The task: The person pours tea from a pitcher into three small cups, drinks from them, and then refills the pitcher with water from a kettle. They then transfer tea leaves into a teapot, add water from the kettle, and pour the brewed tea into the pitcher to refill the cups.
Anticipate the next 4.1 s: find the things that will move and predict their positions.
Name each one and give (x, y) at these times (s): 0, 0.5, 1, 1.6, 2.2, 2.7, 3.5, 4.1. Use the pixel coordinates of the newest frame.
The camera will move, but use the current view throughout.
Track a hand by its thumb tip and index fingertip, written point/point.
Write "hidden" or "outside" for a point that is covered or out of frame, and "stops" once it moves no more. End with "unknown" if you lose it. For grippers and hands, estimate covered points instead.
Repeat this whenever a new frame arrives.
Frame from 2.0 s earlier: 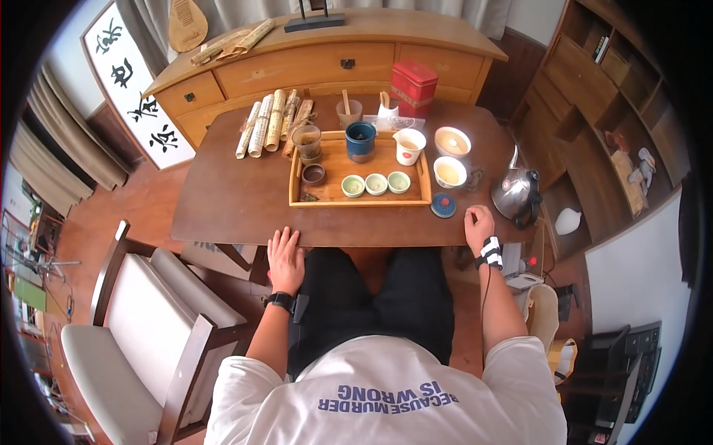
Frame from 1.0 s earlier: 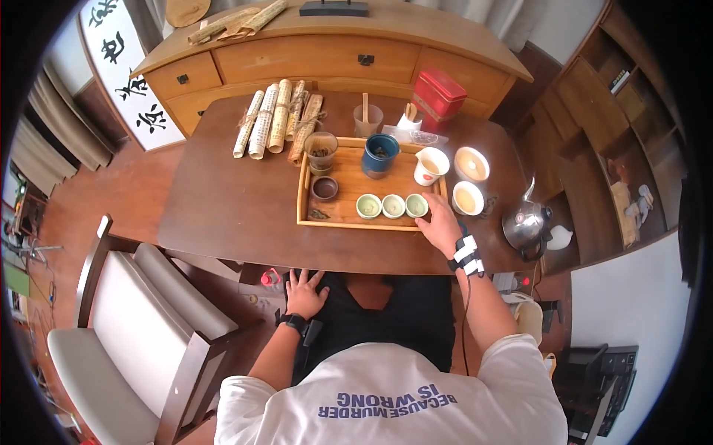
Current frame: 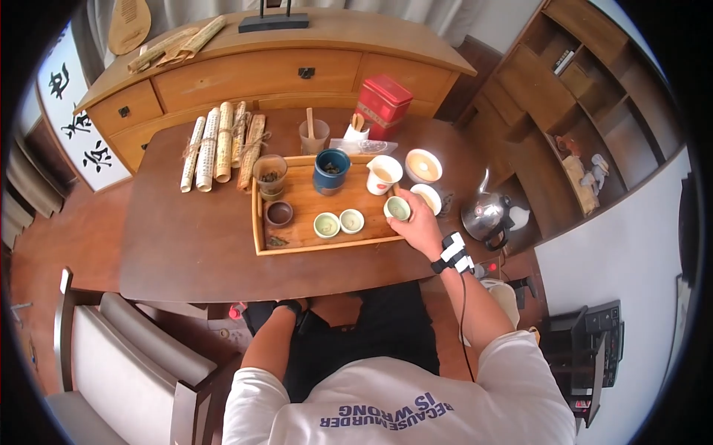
small pale green teacup: (397, 208) (439, 201) (438, 194) (375, 216) stops
small pale green teacup: (352, 220) (352, 220) (352, 220) (352, 220) (350, 221) (380, 204) (438, 200) (394, 200)
left hand: (309, 290)/(303, 278) (314, 298)/(311, 289) (298, 299)/(296, 291) stops
right hand: (391, 218)/(402, 192) (435, 209)/(445, 184) (438, 203)/(440, 177) (374, 227)/(377, 198) (347, 234)/(348, 205) (373, 218)/(381, 185) (443, 204)/(441, 180) (391, 213)/(393, 183)

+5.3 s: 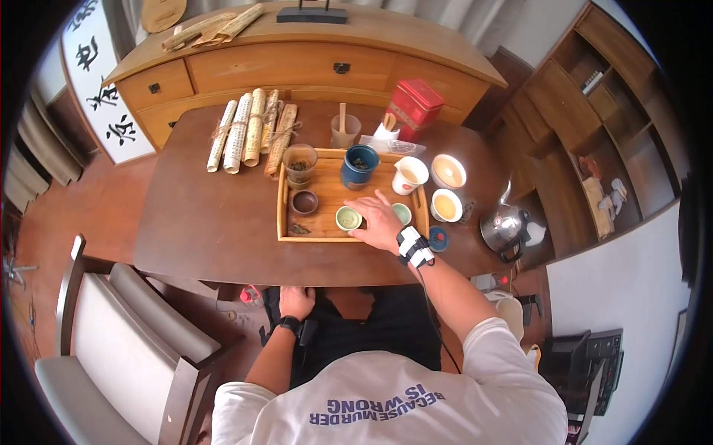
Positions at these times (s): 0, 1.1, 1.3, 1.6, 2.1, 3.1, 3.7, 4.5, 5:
small pale green teacup: (348, 218) (463, 206) (462, 203) (456, 197) (355, 211) (345, 214) stops
left hand: (311, 287)/(309, 278) (312, 287)/(310, 278) (311, 286)/(310, 278) (312, 286)/(311, 280) (310, 286)/(310, 279) (455, 321)/(463, 316) (479, 333)/(482, 329) (487, 343)/(486, 340) (460, 339)/(460, 336)
right hand: (353, 233)/(347, 203) (461, 213)/(467, 195) (468, 209)/(465, 191) (458, 206)/(459, 184) (355, 225)/(359, 197) (616, 193)/(613, 168) (655, 310)/(667, 284) (651, 296)/(658, 265) (570, 220)/(574, 213)

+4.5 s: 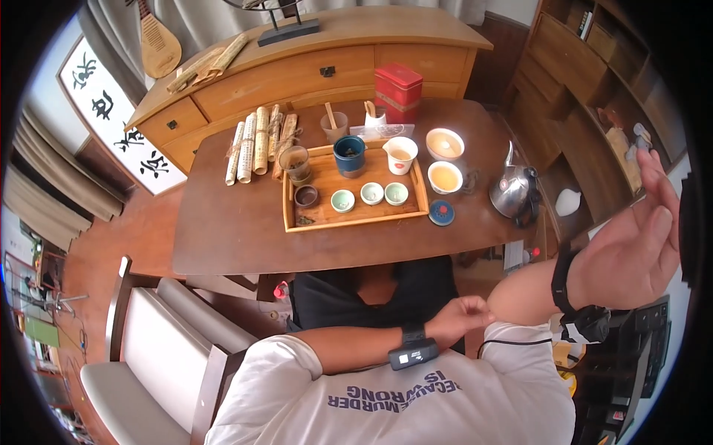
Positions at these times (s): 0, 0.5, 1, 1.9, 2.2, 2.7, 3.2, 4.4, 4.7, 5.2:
small white bowl: (444, 178) (444, 178) (444, 178) (444, 178) (444, 178) (447, 177) (452, 176) (513, 154) stops
steel gooseneck kettle: (514, 192) (514, 192) (513, 192) (508, 189) (501, 187) stops
left hand: (491, 315)/(492, 311) (457, 310)/(459, 306) (377, 263)/(380, 263) (396, 215)/(394, 204) (446, 197)/(441, 163) (449, 196)/(446, 160) (455, 192)/(452, 157) (507, 170)/(511, 137) (503, 169)/(512, 134) (498, 164)/(518, 133)
right hand: (666, 222)/(662, 171) (558, 159)/(563, 150) (539, 188)/(534, 194) (534, 195)/(527, 195) (529, 194)/(521, 191) (533, 210)/(531, 206) (525, 218)/(531, 208) stops

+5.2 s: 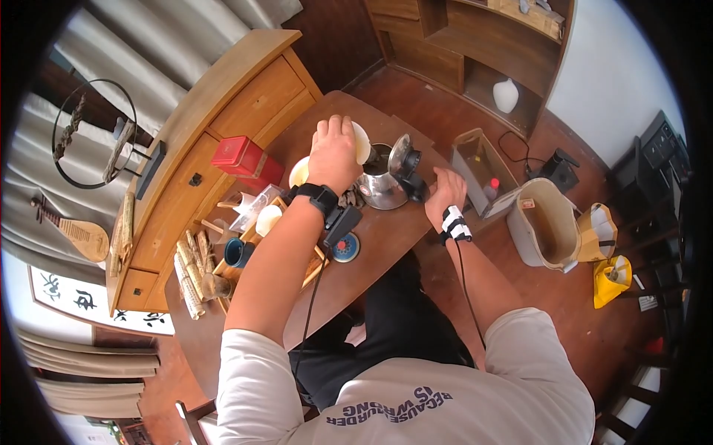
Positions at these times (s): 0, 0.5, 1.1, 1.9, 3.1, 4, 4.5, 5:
small white bowl: (355, 144) (372, 139) (317, 190) (320, 222) (290, 259) stops
steel gooseneck kettle: (384, 179) (384, 179) (384, 179) (384, 179) (384, 179) (384, 179) (384, 179) (361, 199)
left hand: (354, 166)/(347, 118) (361, 148)/(368, 116) (333, 204)/(299, 174) (337, 236)/(307, 201) (436, 349)/(449, 343) (442, 366)/(443, 342) (374, 394)/(381, 382) (317, 359)/(317, 356)

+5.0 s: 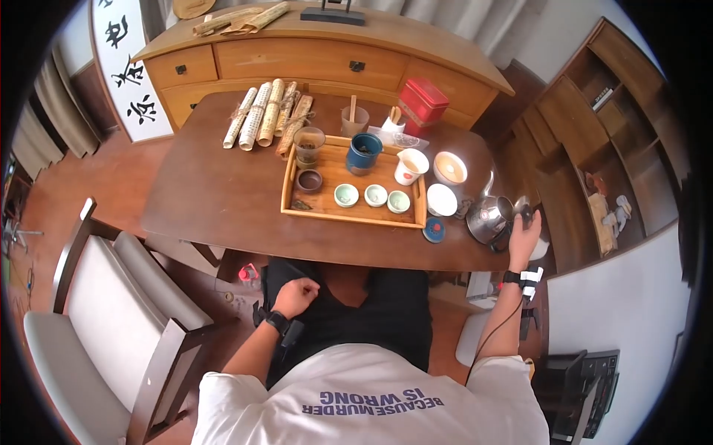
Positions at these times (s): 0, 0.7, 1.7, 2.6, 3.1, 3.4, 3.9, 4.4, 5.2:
white tea pitcher: (411, 166) (411, 166) (409, 167) (427, 171) (425, 178) stops
left hand: (317, 290)/(316, 287) (308, 280)/(309, 278) (304, 275)/(306, 273) (305, 274)/(307, 274) (305, 275)/(307, 274) (305, 275)/(307, 274) (312, 259)/(314, 258) (277, 211)/(277, 210) (277, 212)/(278, 210)
right hand: (520, 215)/(536, 211) (452, 214)/(453, 207) (406, 174)/(425, 149) (430, 186)/(426, 151) (432, 194)/(419, 162) stops

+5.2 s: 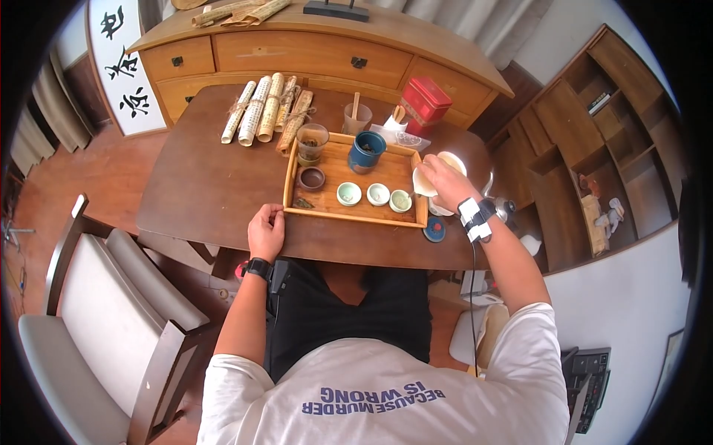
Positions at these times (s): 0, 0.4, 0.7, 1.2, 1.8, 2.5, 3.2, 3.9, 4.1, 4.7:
white tea pitcher: (426, 180) (426, 178) (414, 170) (398, 175) (399, 176) (401, 174) (395, 175) (367, 178) stops
right hand: (438, 194)/(420, 165) (437, 193)/(423, 160) (419, 187)/(412, 151) (410, 189)/(394, 159) (409, 177)/(396, 159) (409, 176)/(399, 159) (404, 191)/(397, 157) (380, 184)/(367, 160) (377, 181)/(365, 161) (372, 176)/(364, 161)

